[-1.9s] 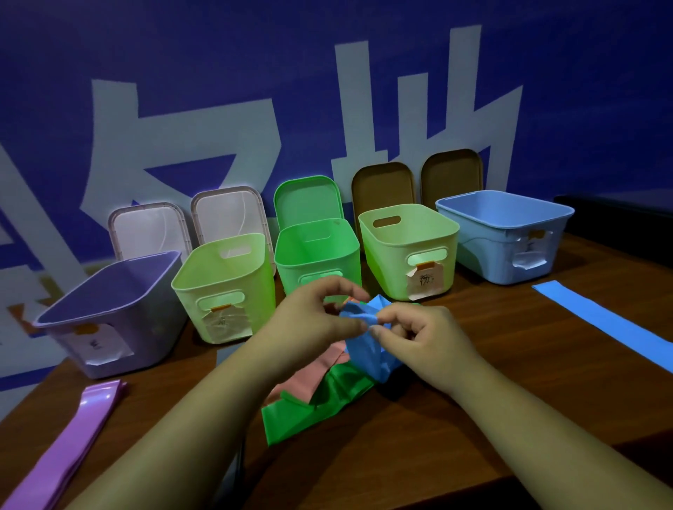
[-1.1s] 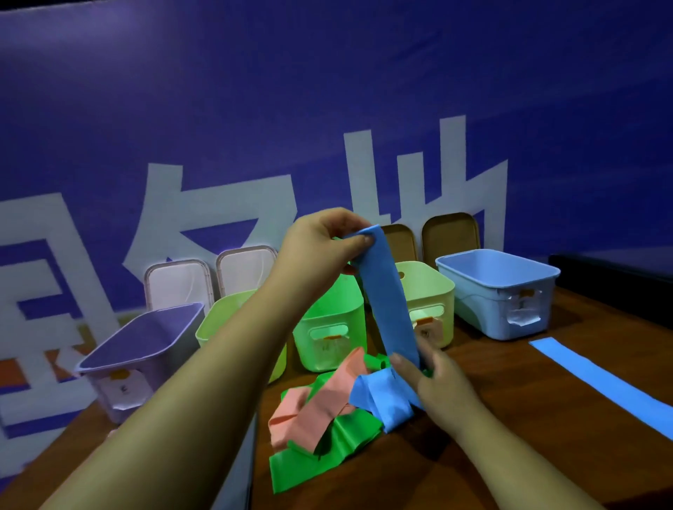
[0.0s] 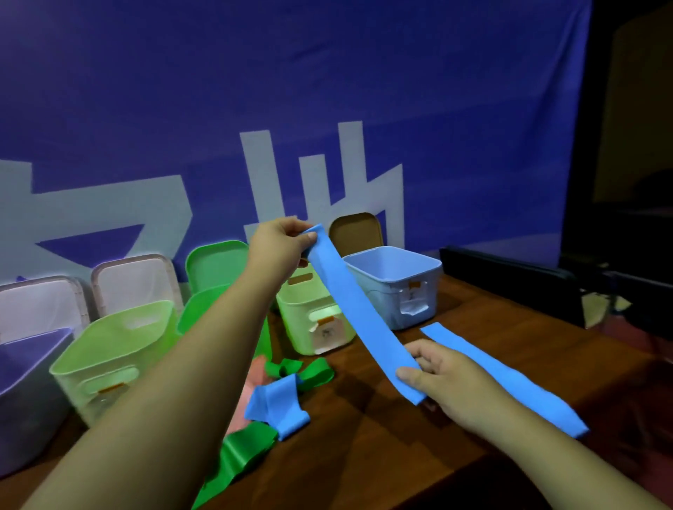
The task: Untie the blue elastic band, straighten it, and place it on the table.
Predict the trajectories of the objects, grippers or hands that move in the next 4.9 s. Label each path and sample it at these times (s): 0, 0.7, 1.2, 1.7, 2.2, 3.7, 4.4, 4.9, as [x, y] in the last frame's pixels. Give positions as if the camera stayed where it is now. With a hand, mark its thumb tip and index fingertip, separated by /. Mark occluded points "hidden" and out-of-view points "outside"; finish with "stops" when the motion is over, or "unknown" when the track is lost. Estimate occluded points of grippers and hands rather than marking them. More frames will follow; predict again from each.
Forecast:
blue elastic band: [364, 318] [510, 369] [511, 374] [507, 372] [506, 374] [373, 355] stops
blue elastic band: [278, 406] [278, 406] [278, 406] [278, 406] [278, 406] [276, 405] [247, 386] [236, 411]
green elastic band: [237, 454] [237, 454] [237, 454] [237, 454] [237, 454] [237, 454] [218, 451] [184, 453]
left hand: [312, 238]/[314, 234] [431, 302]/[427, 307] [436, 316]/[428, 321] [434, 318]/[427, 320] [437, 320]/[424, 317] [244, 431]/[256, 413] [211, 378]/[212, 376] [184, 382]/[184, 366]
right hand: [398, 367]/[392, 365] [553, 408]/[547, 384] [550, 403]/[544, 391] [546, 402]/[540, 390] [547, 403]/[540, 391] [280, 433]/[281, 415] [219, 346]/[216, 346] [217, 383]/[227, 366]

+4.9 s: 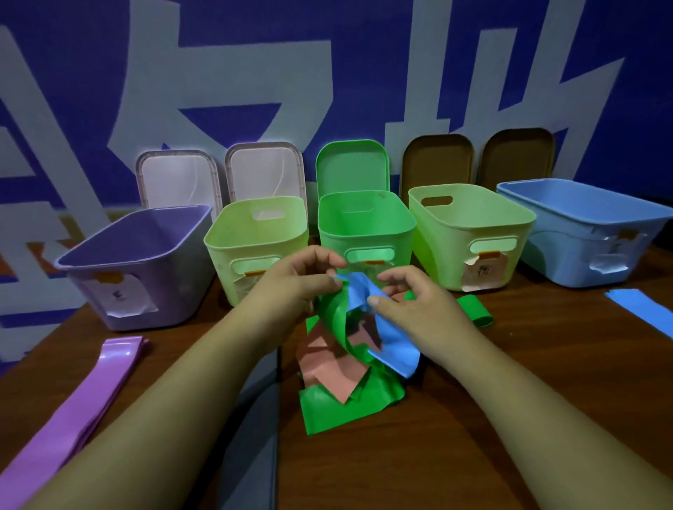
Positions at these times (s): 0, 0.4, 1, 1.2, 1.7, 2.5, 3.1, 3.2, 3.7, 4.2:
blue elastic band: [387, 331] [395, 334] [398, 354] [399, 355] [399, 354] [402, 358] [390, 342] [390, 342] [387, 343] [384, 329]
green elastic band: [347, 363] [360, 378] stops
left hand: [340, 286]/[343, 270] [326, 290]/[339, 281] [360, 290]/[355, 301] [358, 294]/[353, 301] [361, 296]/[359, 297] [368, 305]/[361, 302] [367, 304]/[362, 296] [367, 304]/[362, 296] [365, 304]/[367, 291] [348, 294]/[362, 290]
right hand: [371, 297]/[379, 280] [384, 296]/[383, 297] [372, 303]/[365, 304] [373, 304]/[364, 304] [375, 301]/[358, 299] [387, 308]/[410, 333] [382, 304]/[372, 310] [382, 304]/[381, 313] [384, 309]/[383, 315] [402, 314]/[398, 320]

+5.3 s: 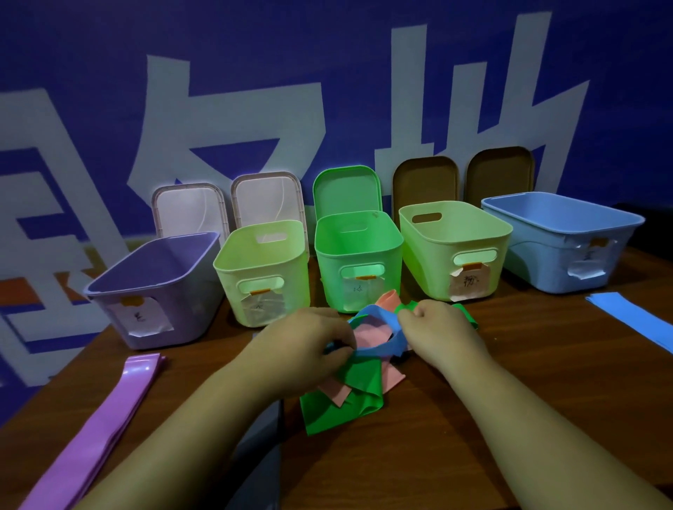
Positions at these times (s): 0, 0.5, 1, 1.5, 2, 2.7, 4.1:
blue elastic band: [383, 330] [338, 301] [333, 273] [368, 249] [369, 232] [344, 222] outside
left hand: [355, 346]/[357, 341] [333, 262]/[351, 253] [352, 188]/[358, 176] [353, 111]/[360, 103] [332, 120]/[342, 113] [293, 120]/[300, 110] [598, 210]/[598, 211]
right hand: [407, 312]/[417, 333] [401, 291]/[400, 320] [388, 294]/[386, 314] [415, 265]/[378, 281] [391, 300]/[402, 282] [392, 294]/[393, 281] outside

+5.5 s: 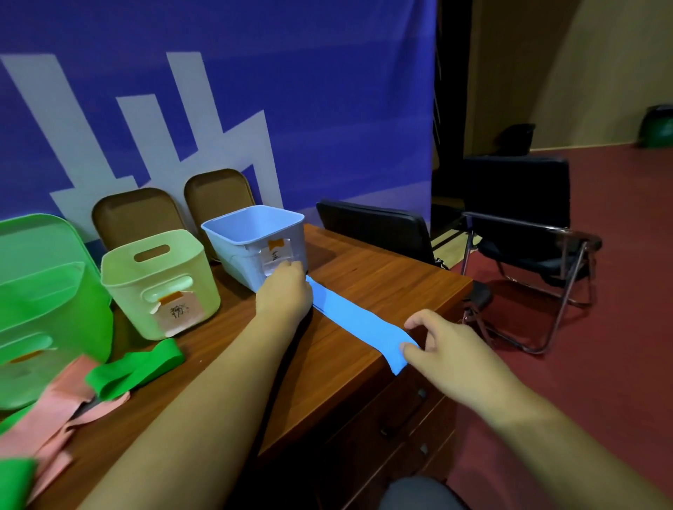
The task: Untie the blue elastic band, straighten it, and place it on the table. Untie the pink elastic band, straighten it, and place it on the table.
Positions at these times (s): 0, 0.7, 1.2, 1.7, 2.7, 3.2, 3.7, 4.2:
blue elastic band: [360, 323] [333, 307] stops
pink elastic band: [53, 410] [53, 410] [62, 402] [80, 406] [82, 406] [84, 389] [51, 423] [44, 423]
green elastic band: [15, 482] [15, 482] outside outside outside outside outside outside
left hand: [298, 279]/[299, 276] [103, 359]/[102, 368] outside outside [25, 470]/outside outside outside outside
right hand: [406, 344]/[407, 329] [172, 376]/[184, 380] outside/[17, 464] [26, 457]/[8, 434] [39, 447]/[38, 440] [35, 453]/[37, 439] outside/[3, 458] [43, 414]/[32, 448]

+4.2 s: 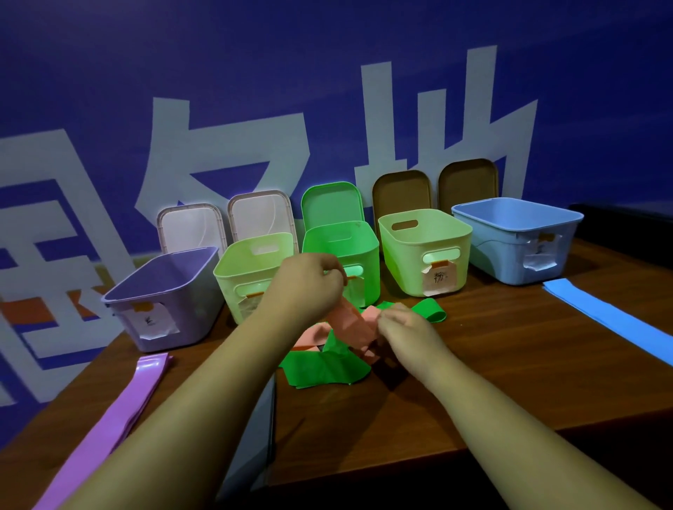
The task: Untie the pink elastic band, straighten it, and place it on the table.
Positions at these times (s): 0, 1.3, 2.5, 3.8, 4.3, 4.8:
pink elastic band: [352, 326] [354, 274] [351, 319] [352, 247] [419, 278] [515, 335]
left hand: [331, 273]/[347, 280] [337, 238]/[335, 237] [335, 249]/[331, 259] [330, 124]/[339, 132] [382, 172]/[390, 175] [466, 254]/[469, 254]
right hand: [378, 319]/[372, 339] [395, 269]/[390, 278] [357, 274]/[345, 268] [366, 295]/[358, 296] [438, 329]/[438, 338] [554, 369]/[546, 339]

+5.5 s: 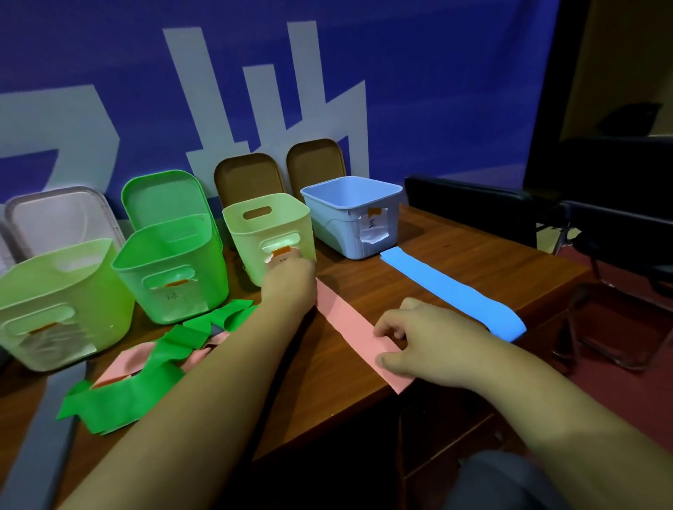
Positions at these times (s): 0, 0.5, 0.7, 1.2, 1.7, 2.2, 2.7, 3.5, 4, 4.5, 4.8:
pink elastic band: [203, 352] [203, 352] [203, 352] [138, 316] [102, 341] [129, 343] [116, 362] [122, 364] [129, 367] [104, 363] [79, 343]
left hand: [306, 280]/[306, 273] [223, 360]/[230, 353] [198, 373]/[205, 363] [133, 279]/[141, 276] [100, 298]/[100, 301] [118, 328]/[126, 321] [133, 332]/[136, 326] [125, 344]/[152, 336] [143, 355]/[146, 347] [117, 330]/[114, 329] [111, 306]/[107, 302]
right hand: [375, 357]/[371, 328] [274, 340]/[272, 348] [232, 349]/[231, 358] [192, 338]/[196, 320] [173, 338]/[174, 343] [196, 314]/[196, 325] [157, 350]/[155, 341] [156, 351]/[166, 349] [164, 352]/[169, 353] [156, 348]/[164, 348] [154, 335]/[156, 351]

